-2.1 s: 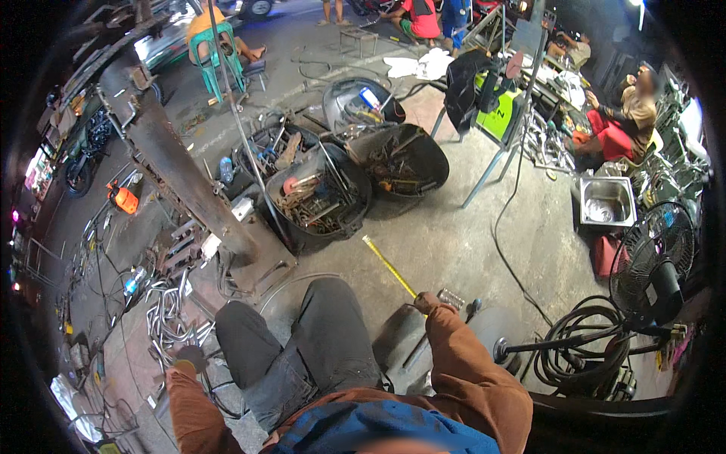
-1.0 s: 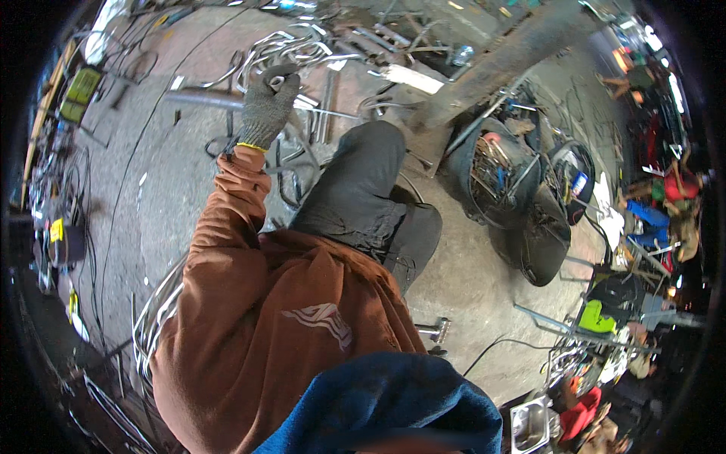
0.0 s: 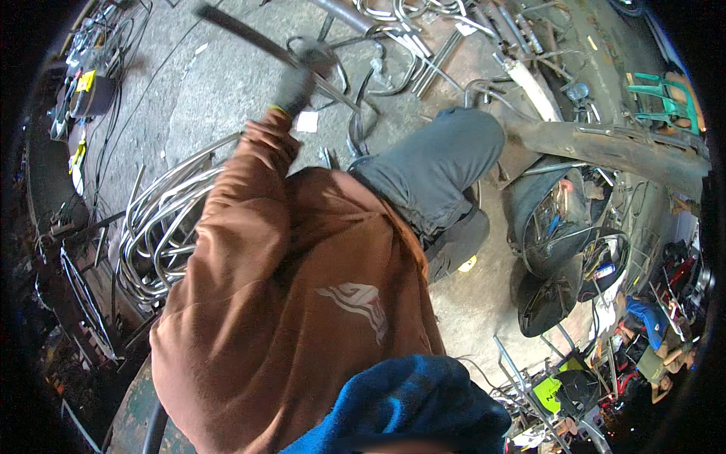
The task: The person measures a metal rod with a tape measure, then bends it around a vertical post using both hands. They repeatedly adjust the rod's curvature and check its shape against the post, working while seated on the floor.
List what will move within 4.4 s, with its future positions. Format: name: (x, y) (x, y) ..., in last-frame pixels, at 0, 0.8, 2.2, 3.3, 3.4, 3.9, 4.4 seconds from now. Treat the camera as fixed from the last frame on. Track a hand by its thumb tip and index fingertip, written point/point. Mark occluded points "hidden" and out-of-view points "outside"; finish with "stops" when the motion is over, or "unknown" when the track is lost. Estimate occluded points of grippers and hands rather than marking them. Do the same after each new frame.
straight steel tube: (289, 59) (309, 75) hidden (409, 104) stops
left hand: (317, 56)/(324, 54) (302, 110)/(299, 99) (484, 144)/(484, 136) (471, 172)/(480, 164) (472, 171)/(481, 164) (484, 174)/(489, 168) (478, 191)/(484, 186)
right hand: (446, 276)/(445, 273) (387, 268)/(387, 266) (488, 227)/(489, 226) (450, 131)/(460, 121) (453, 133)/(463, 123) (459, 199)/(475, 203) (455, 199)/(468, 202)

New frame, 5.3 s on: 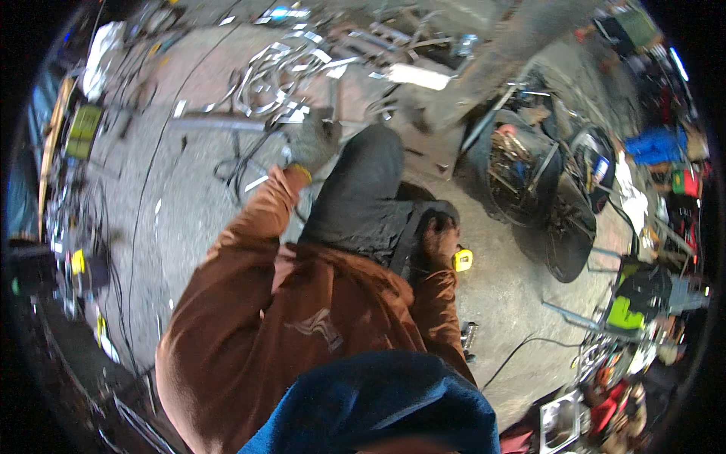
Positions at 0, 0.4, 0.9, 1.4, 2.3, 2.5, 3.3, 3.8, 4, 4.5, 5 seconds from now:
thin flat metal strip: hidden hidden hidden (335, 108) (406, 60) (465, 114) (489, 157) (489, 148) (498, 157) (467, 208) (465, 175)
left hand: (338, 127)/(331, 119) (270, 215)/(267, 214) (346, 135)/(344, 130) (352, 130)/(351, 125) outside (430, 27)/(436, 36) (487, 73)/(486, 63) (488, 68)/(478, 51) (491, 68)/(482, 52) (485, 80)/(486, 91) (470, 90)/(467, 82)
right hand: (430, 221)/(442, 216) (439, 224)/(445, 217) (434, 229)/(443, 223) (429, 237)/(442, 230) (458, 221)/(490, 206) (495, 240)/(513, 230) (474, 284)/(480, 263) (480, 273)/(478, 249) (496, 273)/(494, 248) (482, 262)/(472, 241) (508, 284)/(508, 270)

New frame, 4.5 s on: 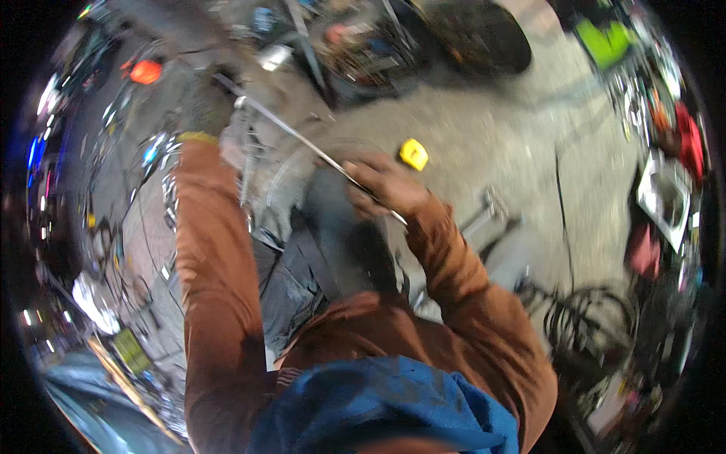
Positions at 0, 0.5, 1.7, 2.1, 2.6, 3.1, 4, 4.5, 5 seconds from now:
straight steel tube: (217, 256) (217, 256) (217, 256) (217, 256) (217, 256) (217, 256) (157, 179) (171, 182) (322, 24)
thin flat metal strip: (309, 144) (322, 108) (321, 77) (325, 73) (345, 99) (332, 39) (279, 57) (267, 63) (262, 53)
left hand: (225, 62)/(236, 63) (239, 72)/(234, 69) (273, 51)/(281, 50) (270, 45)/(279, 40) (272, 78)/(277, 75) (264, 78)/(268, 77) (181, 180)/(176, 180) (199, 168)/(198, 162) (346, 60)/(332, 49)
right hand: (348, 170)/(326, 164) (444, 141)/(439, 128) (375, 284)/(381, 285) (330, 304)/(332, 305) (388, 238)/(400, 232) (399, 149)/(409, 149) (355, 143)/(363, 126) (331, 152)/(353, 139) (364, 152)/(387, 128)

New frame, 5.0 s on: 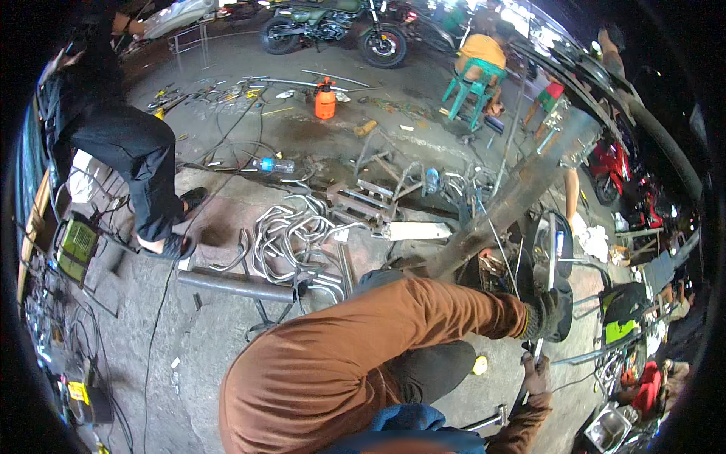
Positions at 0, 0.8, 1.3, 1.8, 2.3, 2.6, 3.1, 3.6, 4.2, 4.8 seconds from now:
straight steel tube: (549, 286) (567, 295) (564, 297) (595, 374) (546, 411) (513, 433) (509, 434) (535, 381) (517, 295) (521, 318)
thin flat metal strip: (507, 263) (512, 272) (523, 270) (517, 293) (520, 306) (510, 295) (512, 308) (507, 275) (483, 212) (482, 210)
left hand: (545, 311)/(546, 302) (514, 274)/(513, 278) (525, 278)/(527, 281) (524, 281)/(524, 286) (522, 282)/(523, 288) (518, 288)/(518, 289) (512, 275)/(516, 278) (517, 272)/(517, 282) (513, 261)/(517, 274) (494, 223)/(495, 227)
right hand: (524, 356)/(528, 349) (533, 342)/(533, 343) (534, 340)/(534, 342) (552, 391)/(552, 391) (517, 433)/(514, 441) (499, 450)/outside outside (537, 409)/(542, 415) (525, 356)/(539, 348) (531, 387)/(533, 402)

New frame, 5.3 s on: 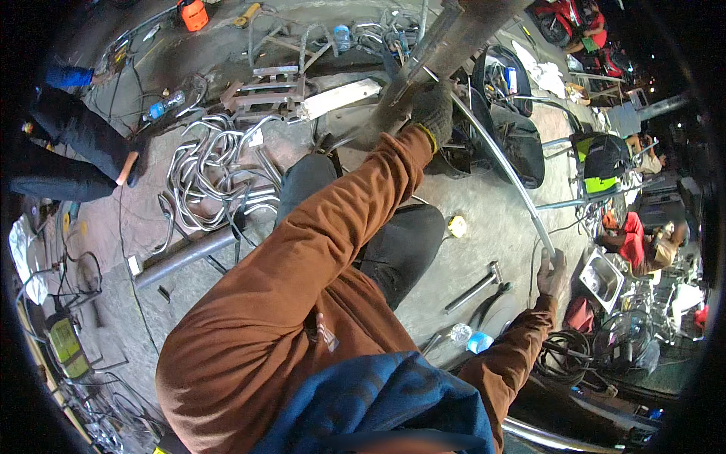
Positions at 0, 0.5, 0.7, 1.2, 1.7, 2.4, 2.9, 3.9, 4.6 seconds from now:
straight steel tube: (510, 173) (510, 177) (510, 176) (495, 187) (485, 175) (517, 213) (477, 214) (425, 204) (442, 231)
thin flat metal strip: (432, 75) (436, 79) (436, 78) (434, 80) hidden hidden hidden hidden (351, 173)
left hand: (455, 84)/(452, 84) (456, 89)/(456, 96) (455, 88)/(457, 97) (453, 88)/(455, 94) (498, 170)/(501, 183) (430, 82)/(415, 60) (410, 87)/(396, 87) (354, 128)/(362, 133) (385, 143)/(391, 151)
right hand: (544, 251)/(551, 253) (544, 260)/(552, 260) (544, 258)/(550, 258) (516, 275)/(520, 285) (510, 269)/(516, 282) (494, 323)/(491, 330) (502, 310)/(508, 316) (486, 272)/(489, 280) (495, 308)/(506, 318)

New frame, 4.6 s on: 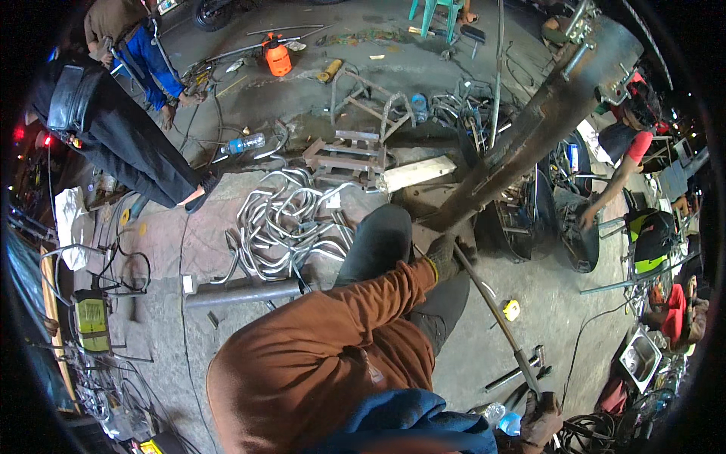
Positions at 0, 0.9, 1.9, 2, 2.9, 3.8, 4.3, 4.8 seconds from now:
straight steel tube: (498, 318) (501, 308) (555, 294) (558, 287) (567, 279) (545, 260) (533, 273) (535, 277)
thin flat metal strip: (422, 253) (433, 215) (512, 183) (512, 179) (508, 172) hidden hidden (504, 173)
left hand: (457, 228)/(462, 236) (451, 226)/(457, 234) (523, 201)/(525, 189) (525, 199)/(525, 189) (521, 182)/(513, 173) (503, 200)/(501, 195) (550, 292)/(548, 299) (483, 160)/(478, 162)
right hand: (533, 393)/(541, 402) (536, 383)/(542, 386) (564, 366)/(569, 375) (569, 361)/(573, 371) (579, 352)/(584, 366) (560, 341)/(564, 360) (530, 364)/(535, 380) (539, 375)/(544, 386)

